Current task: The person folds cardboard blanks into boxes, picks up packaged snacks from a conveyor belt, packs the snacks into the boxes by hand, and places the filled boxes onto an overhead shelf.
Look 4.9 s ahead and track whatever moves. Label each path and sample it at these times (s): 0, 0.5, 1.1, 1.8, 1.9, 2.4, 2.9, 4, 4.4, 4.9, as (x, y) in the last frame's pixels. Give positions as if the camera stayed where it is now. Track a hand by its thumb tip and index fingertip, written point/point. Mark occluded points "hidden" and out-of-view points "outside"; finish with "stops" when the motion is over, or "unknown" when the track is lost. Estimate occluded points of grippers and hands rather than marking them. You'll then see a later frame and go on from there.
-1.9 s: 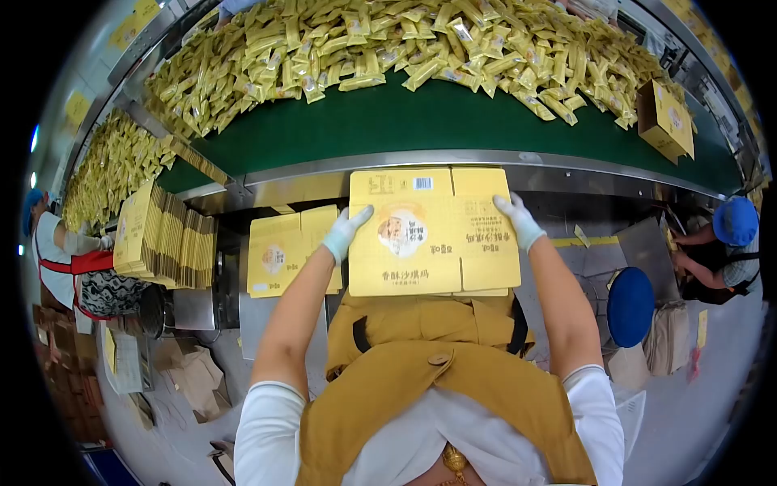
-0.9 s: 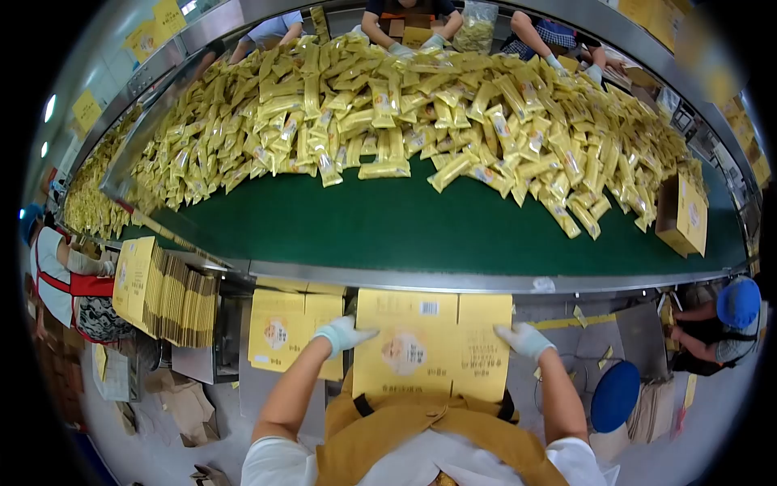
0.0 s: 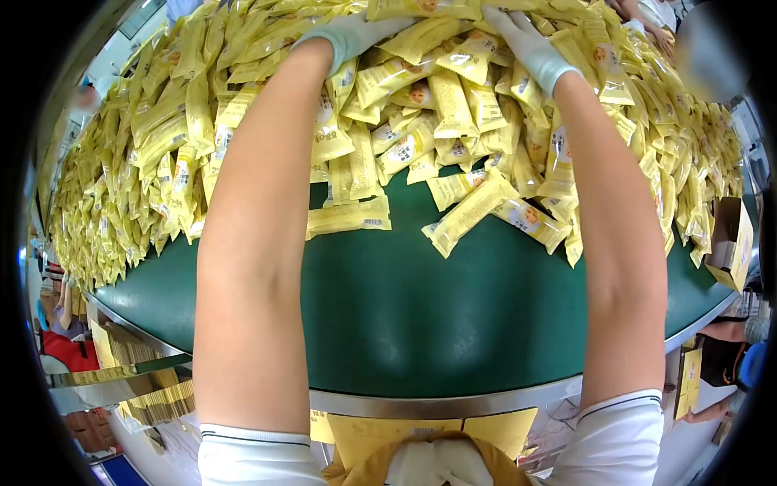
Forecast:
yellow cardboard box: (431, 434) (431, 434) (431, 434) (431, 434) (431, 434) (431, 434) (431, 434) (431, 434) (431, 434) (398, 430)
heap of yellow snack packets: (431, 67) (433, 161) (443, 298) (430, 309) stops
yellow snack packet: hidden hidden hidden (424, 363) (424, 363) (424, 363) (424, 363) (424, 363) (408, 345) (400, 371)
left hand: (412, 26)/(389, 24) (409, 168)/(399, 103) (396, 333)/(403, 272) (321, 396)/(295, 376) (317, 393)/(291, 373) (316, 394)/(291, 373) (314, 392)/(291, 372) (358, 435)/(350, 417) (407, 427)/(407, 397) (320, 434)/(294, 406)
right hand: (488, 12)/(503, 7) (485, 145)/(499, 104) (489, 303)/(499, 250) unknown

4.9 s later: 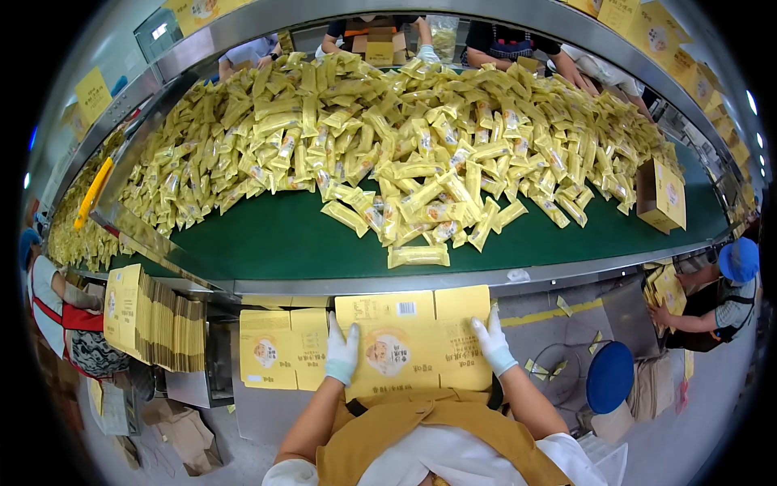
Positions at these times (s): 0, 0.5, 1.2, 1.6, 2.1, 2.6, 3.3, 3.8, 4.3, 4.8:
yellow cardboard box: (415, 341) (413, 345) (429, 334) (468, 333) (460, 344) (397, 346) (397, 333) (425, 345) (394, 348) (388, 339)
left hand: (355, 326)/(332, 313) (354, 327)/(334, 310) (313, 338)/(354, 328) (392, 417)/(421, 404) (407, 426)/(390, 411) (398, 348)/(411, 334) (404, 377)/(411, 306) (382, 348)/(396, 339) (355, 331)/(355, 331) (356, 330)/(343, 308)
right hand: (472, 321)/(493, 307) (474, 328)/(486, 316) (536, 309)/(526, 292) (542, 295)/(530, 273) (518, 322)/(520, 309) (435, 396)/(435, 346) (502, 290)/(484, 283) (465, 348)/(484, 305) (417, 346)/(447, 310) (421, 329)/(430, 313)

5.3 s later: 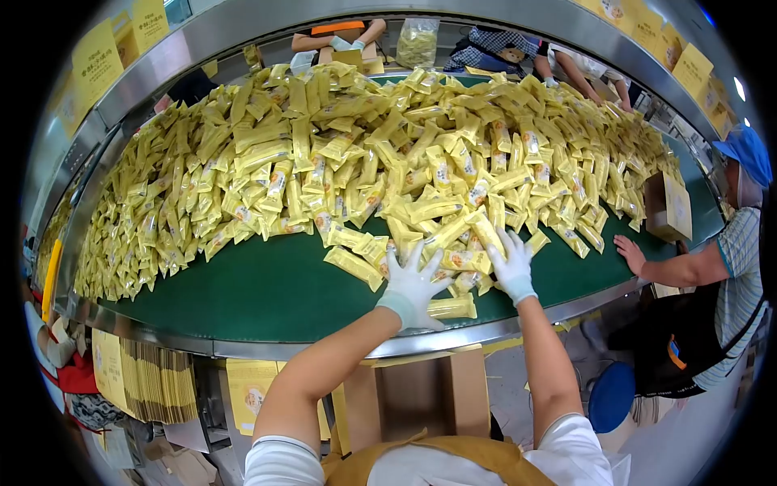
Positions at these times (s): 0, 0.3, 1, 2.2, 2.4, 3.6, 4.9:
heap of yellow snack packets: (455, 247) (402, 250) hidden hidden hidden hidden hidden
yellow snack packet: (449, 307) (449, 307) (361, 325) hidden hidden hidden hidden
bunch of yellow snack packets: hidden hidden hidden (320, 265) (321, 266) (307, 323) (336, 314)
bunch of yellow snack packets: hidden hidden (468, 298) (389, 301) (391, 306) (419, 312) (421, 304)
left hand: (442, 326)/(449, 278) (389, 315)/(391, 275) (364, 343)/(363, 316) (332, 282)/(308, 264) (332, 287)/(309, 261) (315, 350)/(291, 299) (346, 338)/(322, 278)
right hand: (488, 249)/(498, 231) (424, 253)/(436, 231) (457, 319)/(474, 281) (399, 321)/(406, 299) (406, 319)/(407, 305) (429, 342)/(431, 298) (418, 335)/(424, 271)

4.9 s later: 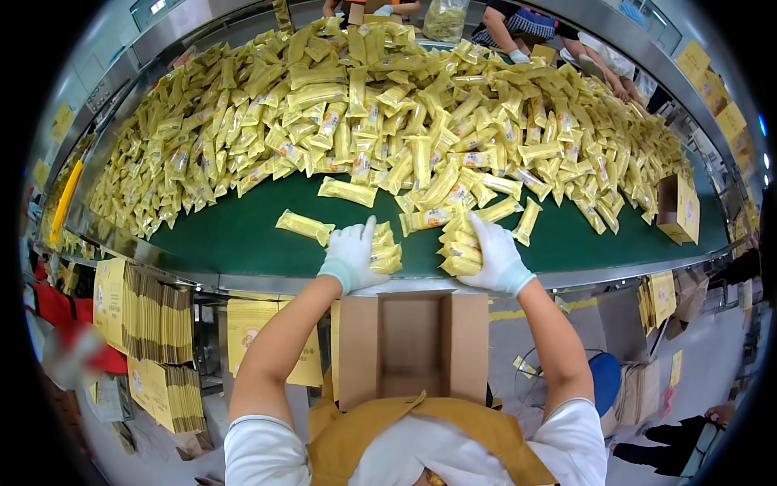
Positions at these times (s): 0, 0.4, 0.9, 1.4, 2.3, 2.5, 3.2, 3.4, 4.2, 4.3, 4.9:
bunch of yellow snack packets: (380, 249) (310, 272) (428, 342) (412, 325) stops
bunch of yellow snack packets: (463, 247) (426, 348) (398, 377) (396, 378) (410, 365) stops
bunch of yellow snack packets: hidden hidden hidden hidden hidden hidden (377, 246) (405, 207) (339, 200) (342, 197) (350, 202)
bunch of yellow snack packets: hidden hidden hidden hidden hidden hidden (504, 237) (503, 238) (436, 243) (434, 246) (425, 257)
left hand: (387, 275)/(369, 214) (290, 275)/(325, 228) (430, 371)/(430, 294) (420, 331)/(435, 297) (446, 227)/(450, 173) (427, 232)/(442, 191) (373, 263)/(367, 242) (411, 224)/(395, 206) (350, 215)/(330, 201) (351, 217)/(332, 201) (340, 213)/(339, 203)
right hand: (460, 274)/(472, 213) (436, 362)/(411, 308) (403, 378)/(386, 355) (403, 386)/(392, 360) (470, 194)/(483, 175) (442, 204)/(460, 181) (485, 255)/(499, 230) (488, 241)/(517, 228) (451, 234)/(439, 222) (446, 236)/(440, 222) (444, 269)/(446, 255)

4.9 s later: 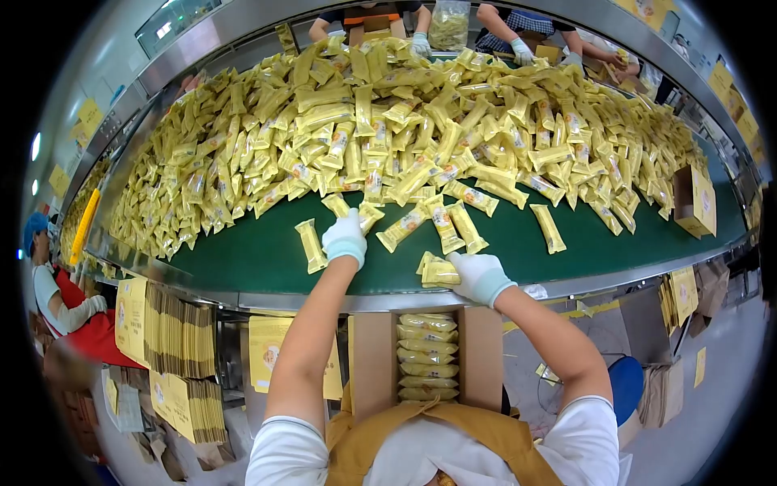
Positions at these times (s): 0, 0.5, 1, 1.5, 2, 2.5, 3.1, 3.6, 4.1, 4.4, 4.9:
bunch of yellow snack packets: (363, 220) (374, 259) (363, 254) (407, 211) (418, 263) (340, 250) (438, 343) (431, 334) stops
bunch of yellow snack packets: (439, 271) (472, 270) (435, 214) (458, 250) (478, 261) (440, 343) (413, 393) (415, 389) (426, 376) stops
bunch of yellow snack packets: hidden hidden hidden hidden hidden hidden hidden hidden (310, 230) (338, 218) (371, 254)
bunch of yellow snack packets: hidden hidden hidden hidden hidden hidden hidden hidden (543, 218) (501, 222) (491, 253)
left hand: (354, 230)/(353, 221) (383, 286)/(366, 241) (375, 275)/(351, 238) (430, 212)/(414, 217) (421, 294)/(415, 239) (352, 266)/(349, 241) (437, 369)/(442, 313) (431, 358)/(442, 311) (342, 235)/(319, 217) (383, 221)/(360, 202) (373, 274)/(374, 253)
right hand: (458, 282)/(460, 268) (477, 295)/(484, 252) (422, 219)/(433, 219) (461, 279)/(470, 244) (477, 290)/(488, 235) (458, 364)/(442, 294) (421, 399)/(410, 380) (429, 391)/(422, 378) (518, 229)/(531, 207) (469, 212)/(486, 190) (484, 274)/(492, 242)

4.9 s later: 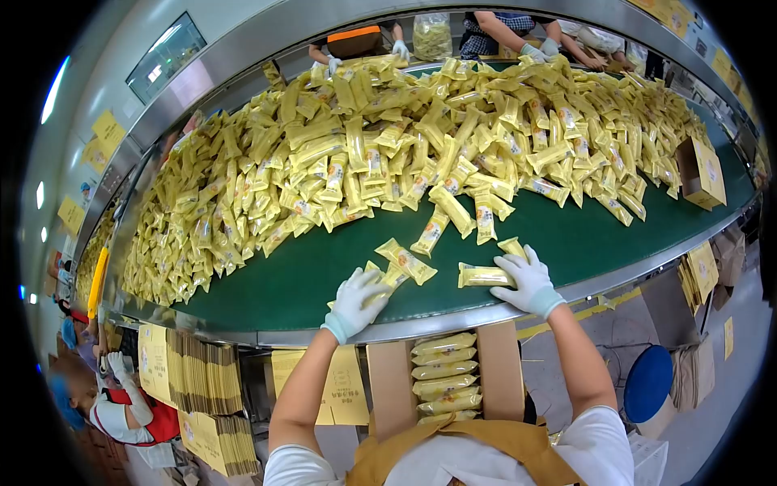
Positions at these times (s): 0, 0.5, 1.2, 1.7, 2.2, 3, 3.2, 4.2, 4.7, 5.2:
yellow cardboard box: (444, 379) (444, 379) (444, 379) (444, 379) (444, 379) (444, 379) (444, 379) (464, 377) (447, 268) outside
bunch of yellow snack packets: (380, 283) (379, 279) (373, 281) (377, 284) (380, 294) (438, 353) (453, 366) (476, 360) (478, 252) hidden
bunch of yellow snack packets: (500, 267) (502, 250) (384, 254) (471, 274) (471, 275) (439, 419) (444, 425) (460, 415) (414, 287) hidden
left hand: (384, 303)/(383, 282) (375, 287)/(363, 266) (379, 299)/(360, 286) (391, 301)/(374, 275) (386, 310)/(375, 275) (435, 378)/(421, 323) (454, 389)/(458, 349) (372, 381)/(370, 362) (428, 344)/(367, 293) outside
right hand: (496, 289)/(500, 256) (515, 266)/(514, 245) (403, 264)/(400, 252) (475, 291)/(480, 254) (477, 300)/(479, 250) (445, 418)/(424, 401) (452, 421)/(429, 407) (514, 335)/(513, 324) (538, 269)/(541, 279) outside

